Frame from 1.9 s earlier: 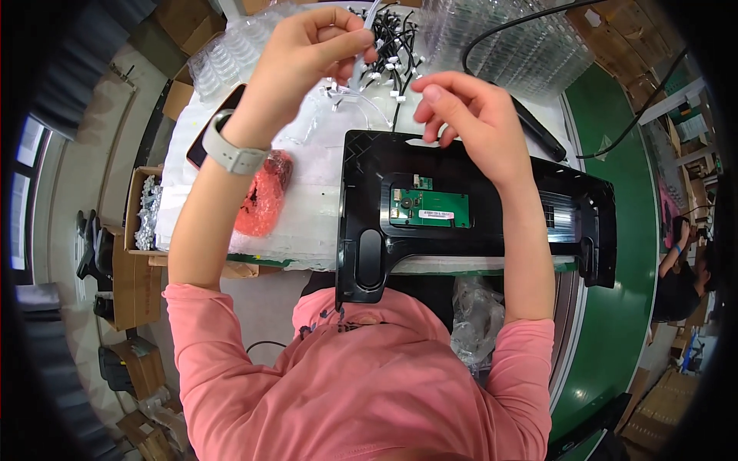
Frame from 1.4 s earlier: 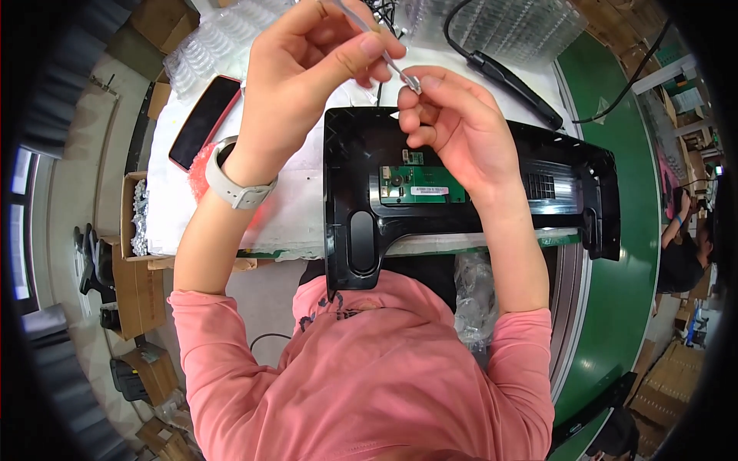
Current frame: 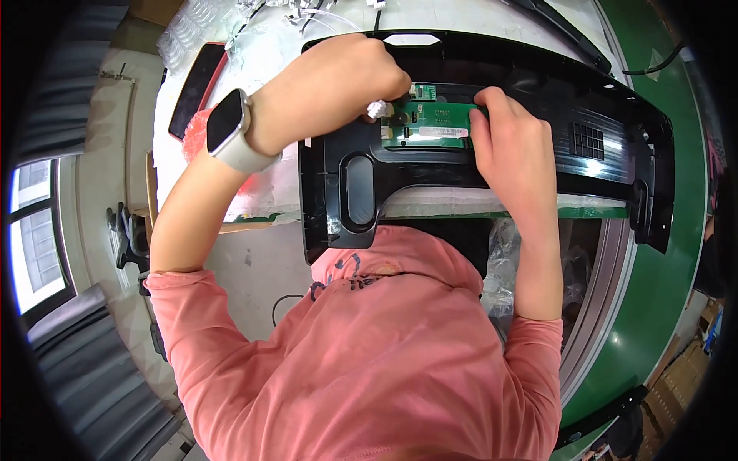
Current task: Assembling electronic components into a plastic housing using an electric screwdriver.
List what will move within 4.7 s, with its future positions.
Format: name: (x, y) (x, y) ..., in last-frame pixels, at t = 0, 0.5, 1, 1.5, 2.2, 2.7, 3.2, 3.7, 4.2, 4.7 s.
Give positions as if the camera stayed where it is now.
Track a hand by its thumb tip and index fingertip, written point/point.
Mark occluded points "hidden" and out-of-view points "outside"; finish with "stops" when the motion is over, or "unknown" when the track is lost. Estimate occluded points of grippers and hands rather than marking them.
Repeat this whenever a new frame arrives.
black plastic housing: (490, 127) (491, 124) (491, 124) (480, 120) (482, 118) (496, 126) (486, 127) (471, 124) (473, 128) (485, 124)
black plastic housing: hidden hidden hidden hidden hidden hidden (656, 188) (656, 188) (656, 188) (697, 218)
white ribbon cable: (378, 109) (412, 84) (406, 84) (388, 85) (390, 80) (380, 84) stops
left hand: (356, 99)/(380, 93) (392, 102)/(396, 87) (388, 52)/(395, 38) (366, 31)/(369, 30) (371, 38)/(375, 33) (373, 39)/(376, 31) (371, 35)/(369, 24) (369, 37)/(371, 26) (370, 39)/(369, 31) (313, 83)/(311, 35)
right hand: (480, 109)/(487, 102) (486, 102)/(488, 87) (453, 84)/(446, 73) (429, 78)/(425, 74) (433, 86)/(438, 78) (480, 142)/(485, 139) (470, 288)/(485, 289) (468, 160)/(466, 149) (507, 155)/(498, 136) (683, 267)/(680, 270)

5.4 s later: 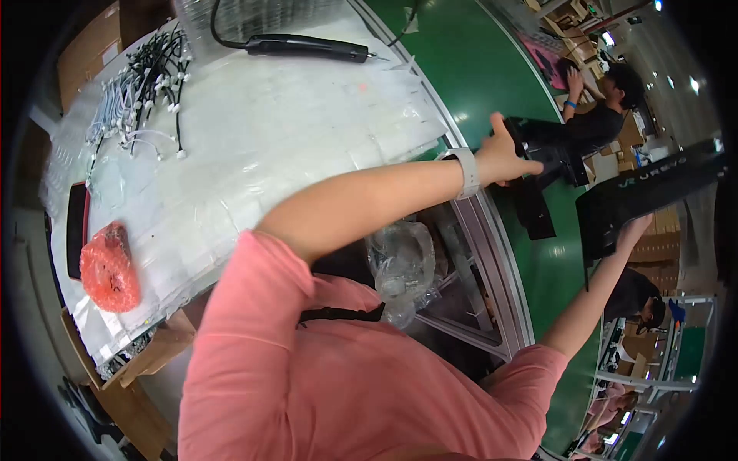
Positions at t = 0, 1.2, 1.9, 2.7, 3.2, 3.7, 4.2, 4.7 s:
black plastic housing: (544, 161) hidden (575, 231) stops
black plastic housing: (646, 190) (284, 153) (303, 156) stops
black electric screwdriver: (309, 47) (309, 47) (299, 39) outside (355, 4) outside outside (589, 82)
left hand: (533, 164)/(487, 115) (121, 268)/(115, 258) (108, 231)/(108, 230) (246, 135)/(257, 128) (247, 154)/(253, 141) (243, 161)/(236, 143) outside outside
right hand: (642, 194)/(644, 184) (371, 67)/(354, 55) (338, 54)/(319, 28) outside (530, 14)/outside outside (571, 47)/outside (592, 138)/(534, 59)

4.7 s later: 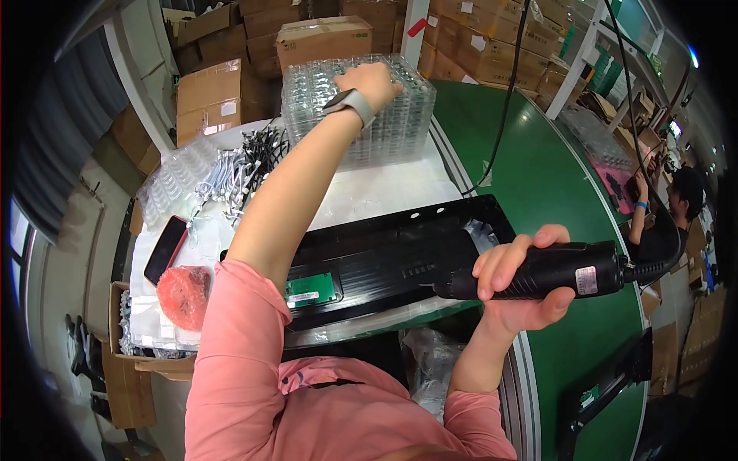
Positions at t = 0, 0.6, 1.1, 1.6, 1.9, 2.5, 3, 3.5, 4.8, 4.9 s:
black electric screwdriver: (536, 274) (518, 277) (484, 278) (415, 253) (313, 244) (231, 251) (228, 252) (227, 241) (312, 171) (358, 137)
small green circuit board: hidden hidden hidden (279, 180) (275, 265) (295, 278) (286, 278) hidden (297, 279) (287, 280)
left hand: (401, 89)/(376, 88) (392, 87)/(370, 83) (384, 80)/(368, 80) (278, 177)/(280, 180) (284, 250)/(292, 237) (291, 270)/(299, 264) (293, 266)/(310, 254) (297, 266)/(317, 256) (290, 275)/(297, 268) (289, 268)/(295, 262)
right hand: (579, 303)/(539, 229) (560, 298)/(517, 230) (532, 297)/(491, 227) (519, 236)/(434, 172) (390, 197)/(312, 163) (267, 247)/(233, 209) (218, 230)/(259, 197) (220, 237)/(244, 210) (335, 166)/(303, 132) (348, 145)/(344, 114)

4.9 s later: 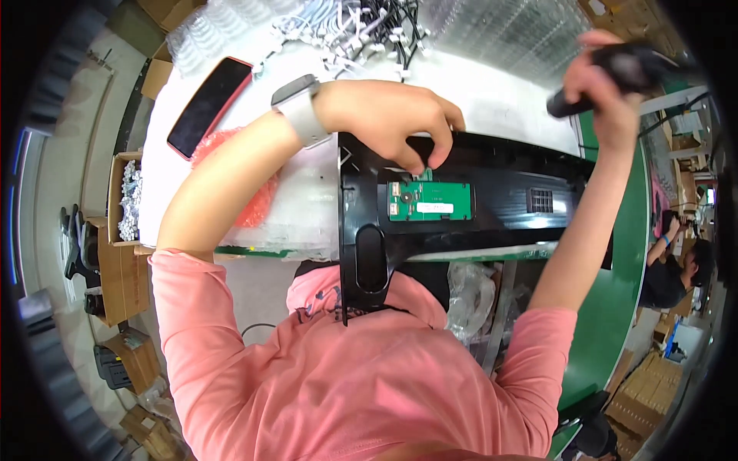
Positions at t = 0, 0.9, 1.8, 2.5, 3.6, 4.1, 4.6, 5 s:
black plastic housing: (482, 202) (482, 202) (482, 202) (482, 202) (482, 202) (482, 202) (482, 202) (465, 194)
black electric screwdriver: (605, 78) (527, 102) stops
white ribbon cable: hidden (359, 20) outside (529, 212) hidden (408, 207) (382, 187) (370, 182)
black cable with white connectors: hidden (385, 17) outside (562, 251) (495, 194) (482, 193) (473, 192) (445, 163)
left hand: (424, 158)/(434, 153) (350, 31)/(339, 36) outside (523, 199)/(542, 198) (468, 142)/(509, 143) (429, 201)/(432, 197) (351, 172)/(365, 166) (343, 177)/(363, 170)
right hand: (584, 73)/(573, 32) (396, 13)/(393, 15) (441, 16)/(427, 35) (549, 256)/(556, 257) (492, 208)/(505, 198) (437, 224)/(461, 217) (489, 188)/(496, 186) (459, 179)/(463, 168)

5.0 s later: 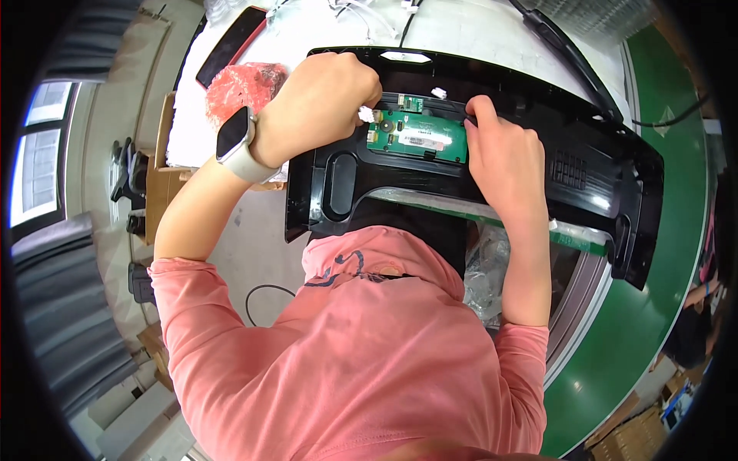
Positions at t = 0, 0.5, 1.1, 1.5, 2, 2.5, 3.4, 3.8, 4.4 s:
black plastic housing: (479, 144) (482, 143) (487, 140) (487, 140) (487, 140) (487, 140) (487, 140) (476, 134) (467, 131)
white ribbon cable: (367, 114) (366, 108) (281, 136) (281, 136) (281, 136) (281, 136) (362, 97) (385, 94) (361, 91)
black cable with white connectors: (459, 106) (435, 115) (440, 135) (476, 261) (215, 120) hidden hidden hidden hidden
left hand: (341, 108)/(363, 102) (366, 101)/(388, 93) (429, 179)/(434, 144) (437, 256)/(445, 242) (381, 153)/(413, 139) outside (338, 44)/(346, 34) (362, 62)/(369, 41) (352, 60)/(365, 39)
right hand: (475, 127)/(480, 115) (463, 135)/(466, 122) (425, 158)/(438, 130) (516, 362)/(536, 202) (403, 151)/(428, 171) (427, 142)/(440, 144) (443, 109)/(443, 97) (451, 102)/(455, 96) (413, 92)/(422, 91)

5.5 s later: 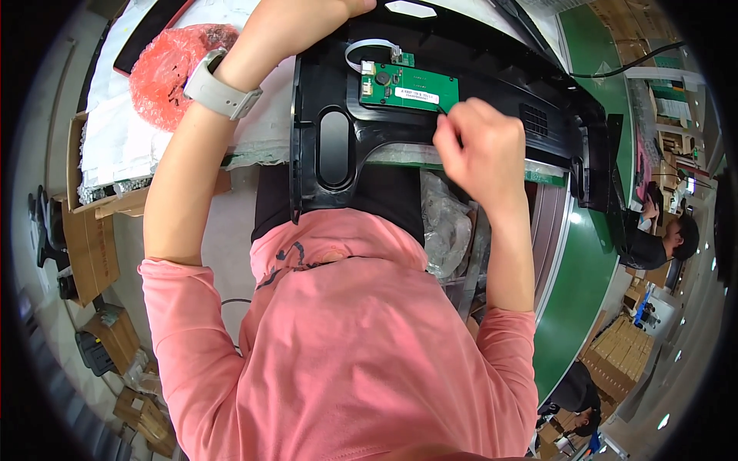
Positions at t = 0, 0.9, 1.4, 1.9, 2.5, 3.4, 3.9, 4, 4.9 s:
black plastic housing: (464, 98) (451, 92) (451, 92) (470, 104) (632, 202) (629, 235) (625, 257) stops
black plastic housing: (617, 184) (617, 184) (617, 184) (607, 206) (627, 335) (437, 88) (431, 90) stops
black electric screwdriver: (525, 25) (525, 25) (525, 25) (525, 25) (525, 25) (525, 25) (525, 25) (508, 16) (643, 118)
left hand: (369, 2)/outside outside outside (270, 14)/(266, 4) (617, 177)/(579, 119) (174, 88)/(174, 71) (187, 77)/(176, 73) (177, 79)/(171, 72) (441, 60)/(448, 55)
right hand: (443, 120)/(456, 127) (446, 123)/(441, 116) (473, 130)/(456, 106) (607, 233)/(601, 236) (622, 343)/(622, 332) (530, 69)/(525, 65) (532, 13)/(524, 5) (520, 20)/(531, 8) unknown

